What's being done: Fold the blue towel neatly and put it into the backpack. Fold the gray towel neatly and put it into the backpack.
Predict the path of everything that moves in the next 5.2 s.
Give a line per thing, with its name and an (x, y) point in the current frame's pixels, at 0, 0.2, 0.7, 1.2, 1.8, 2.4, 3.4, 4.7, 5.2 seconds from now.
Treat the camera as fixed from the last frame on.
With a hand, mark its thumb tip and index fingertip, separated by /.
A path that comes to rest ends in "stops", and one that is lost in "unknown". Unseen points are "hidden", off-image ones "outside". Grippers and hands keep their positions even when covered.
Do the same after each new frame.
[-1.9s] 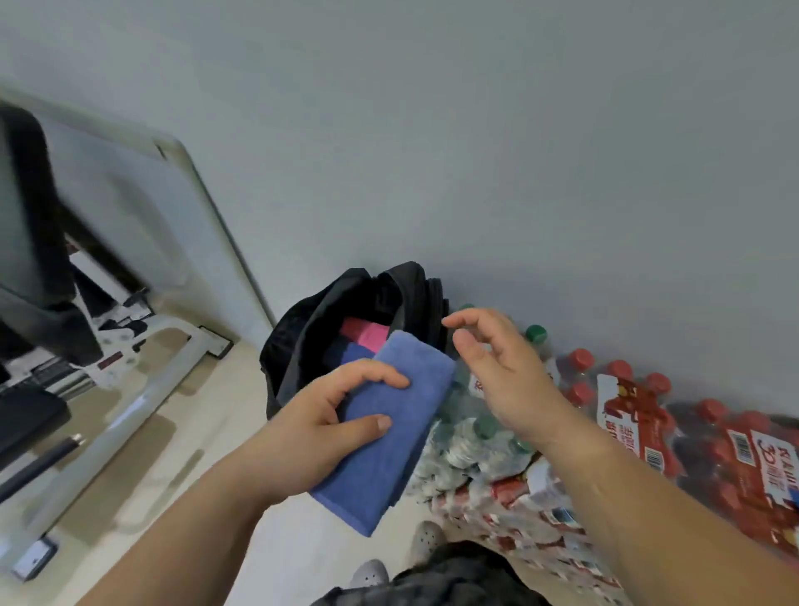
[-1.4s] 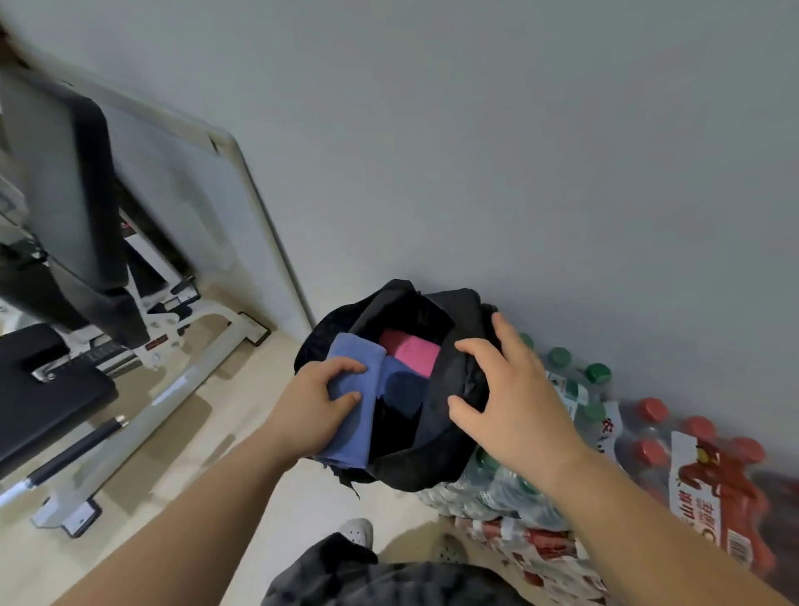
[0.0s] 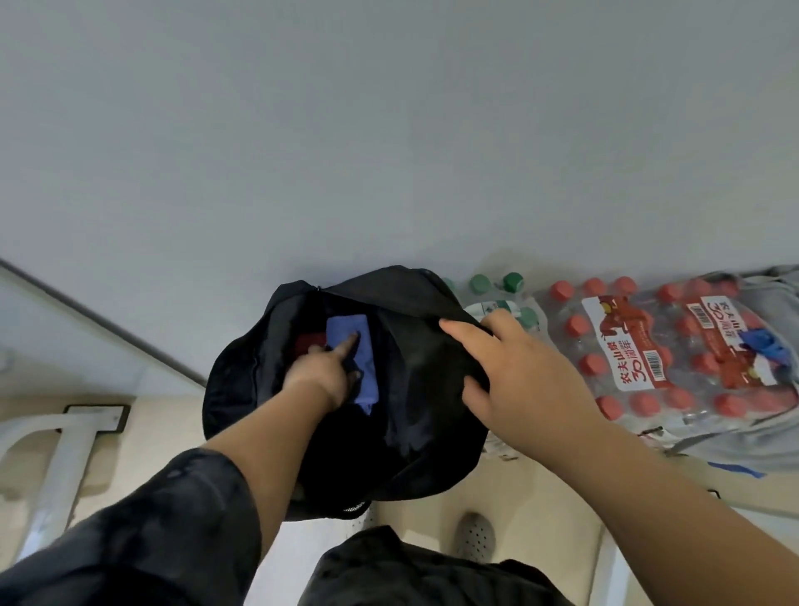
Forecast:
blue towel: (355, 360) (366, 375) stops
gray towel: (768, 431) (768, 431) (768, 431) (768, 431) outside outside outside (705, 358) (673, 353)
black backpack: (352, 394) (356, 401) (400, 372) stops
left hand: (360, 367)/(355, 328) (369, 373)/(356, 335) (748, 399)/(696, 333) outside/(787, 346) outside outside outside (627, 296)/(603, 256) (669, 355)/(615, 306)
right hand: (467, 372)/(446, 317) (456, 388)/(445, 324) (691, 420)/(676, 357) outside outside outside outside (765, 295)/(762, 269) (720, 357)/(715, 308)

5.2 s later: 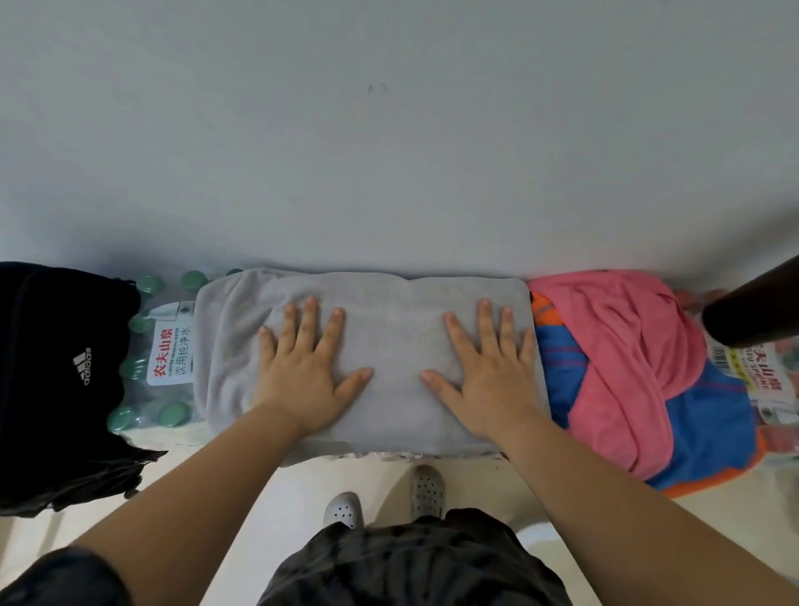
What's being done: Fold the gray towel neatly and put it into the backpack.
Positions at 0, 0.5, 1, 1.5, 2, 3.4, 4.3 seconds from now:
gray towel: (381, 362) (364, 369) (375, 368) (349, 376) (310, 371) (251, 365) (393, 369)
left hand: (367, 364)/(335, 307) (253, 350)/(224, 324) (236, 398)/(219, 413) (149, 376)/(149, 362) (211, 433)/(227, 372) (162, 429)/(137, 423) (427, 448)/(457, 404)
right hand: (427, 369)/(454, 312) (385, 379)/(393, 317) (355, 395)/(356, 333) (350, 393)/(353, 331) (211, 362)/(222, 326) (192, 265)/(198, 281) (465, 290)/(470, 268)

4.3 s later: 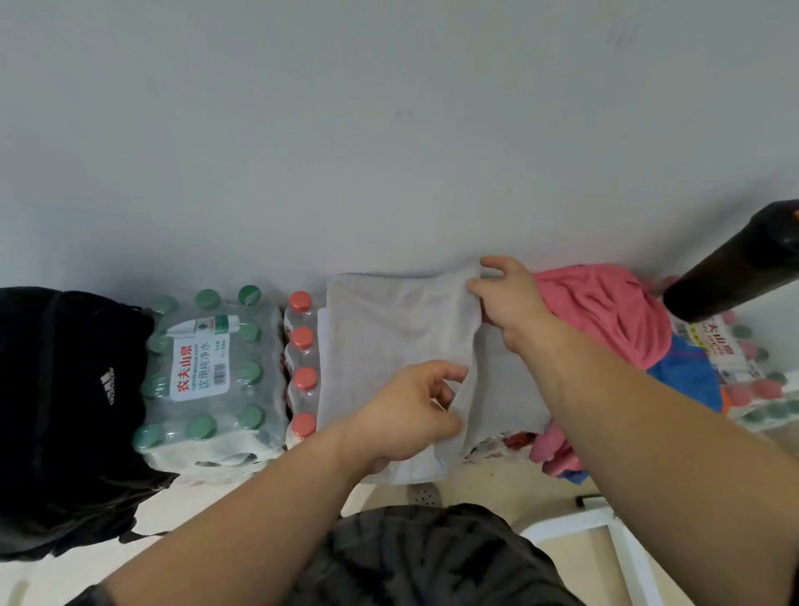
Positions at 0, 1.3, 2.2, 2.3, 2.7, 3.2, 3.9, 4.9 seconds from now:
gray towel: (418, 356) (446, 349) (319, 379) (286, 380) (262, 381) (270, 374) (304, 355) (306, 362)
left hand: (455, 424)/(478, 382) (359, 434)/(336, 470) (189, 487)/(178, 485) (158, 495)/(146, 495) (184, 478)/(164, 484) (365, 400)/(340, 417) (336, 395)/(328, 404) (348, 383)/(331, 376)
right hand: (468, 286)/(470, 268) (343, 352)/(333, 321) (165, 372)/(205, 310) (128, 379)/(163, 318) (215, 367)/(226, 327) (350, 343)/(341, 315) (348, 281)/(335, 260) (348, 340)/(353, 291)

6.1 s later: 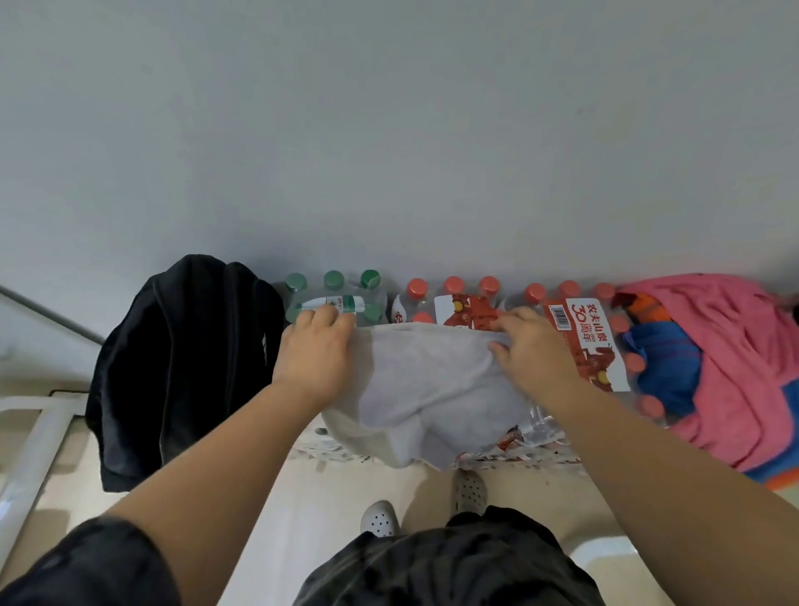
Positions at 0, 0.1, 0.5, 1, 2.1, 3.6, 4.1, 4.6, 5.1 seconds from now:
gray towel: (422, 390) (424, 389) (425, 393) (434, 427) (405, 417) (415, 356) (415, 356) stops
left hand: (338, 346)/(346, 325) (342, 340)/(345, 337) (336, 350)/(343, 348) (328, 375)/(315, 370) (313, 321)/(305, 322) (325, 396)/(336, 396) (383, 365)/(371, 335) (391, 368)/(365, 319) (365, 369)/(335, 327)
right hand: (495, 346)/(499, 329) (493, 344)/(501, 330) (508, 348)/(519, 350) (575, 420)/(584, 412) (532, 331)/(530, 331) (522, 407)/(516, 397) (428, 367)/(434, 316) (436, 371)/(452, 314) (399, 373)/(408, 320)

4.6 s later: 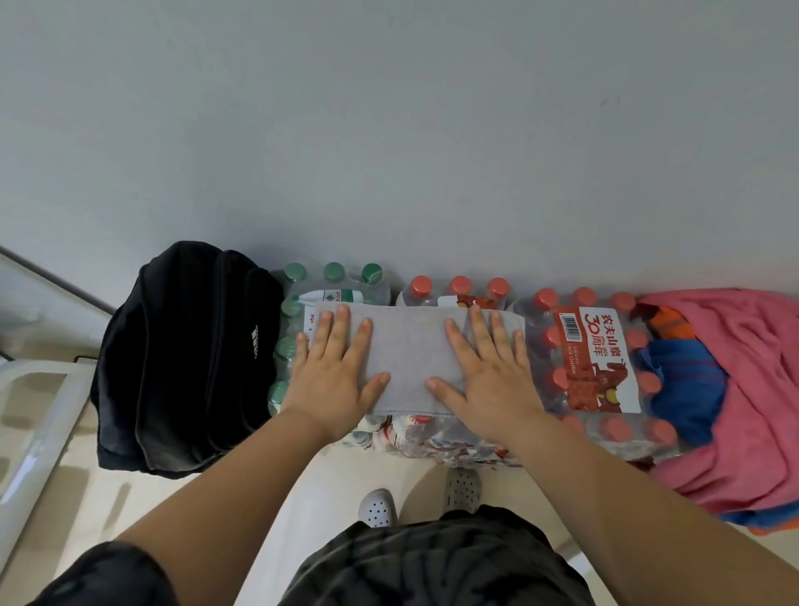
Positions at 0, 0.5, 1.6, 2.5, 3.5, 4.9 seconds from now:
gray towel: (409, 357) (405, 359) (399, 354) (466, 357) (490, 358) (464, 322)
left hand: (384, 370)/(362, 316) (358, 368)/(332, 322) (334, 355)/(328, 302) (504, 379)/(513, 327) (520, 375)/(476, 310) (440, 308)/(432, 293)
right hand: (430, 376)/(453, 316) (392, 375)/(406, 320) (360, 370)/(385, 314) (530, 314)/(513, 303) (509, 346)/(490, 314) (478, 311)/(476, 282)

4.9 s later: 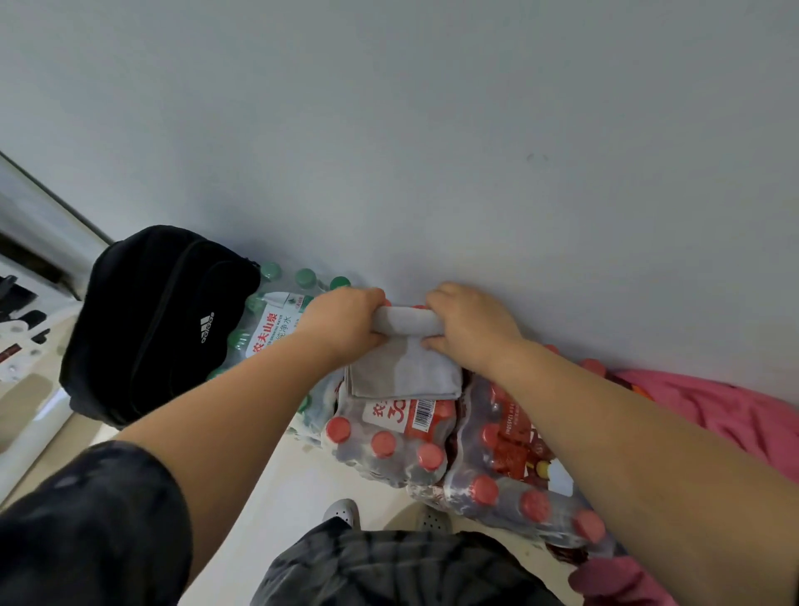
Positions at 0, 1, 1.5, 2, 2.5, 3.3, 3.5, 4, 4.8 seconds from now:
gray towel: (404, 352) (422, 378) (431, 376) (361, 382) outside (179, 305) (175, 309) (174, 293) hidden
black backpack: (155, 325) (155, 325) (155, 325) (155, 325) (155, 325) (172, 338) (178, 337) (183, 335) (189, 332)
left hand: (382, 333)/(378, 316) (416, 358)/(407, 332) (430, 372)/(416, 329) (372, 384)/(376, 299) outside (162, 309)/(189, 279) (163, 308)/(186, 281) (166, 314)/(185, 300) (51, 236)/(69, 222)
right hand: (422, 345)/(428, 315) (438, 414)/(431, 370) (438, 368)/(434, 327) (387, 356)/(373, 303) (10, 285)/(58, 248) (131, 337)/(144, 284) (134, 340)/(149, 290) (138, 336)/(156, 286) (161, 335)/(187, 284)

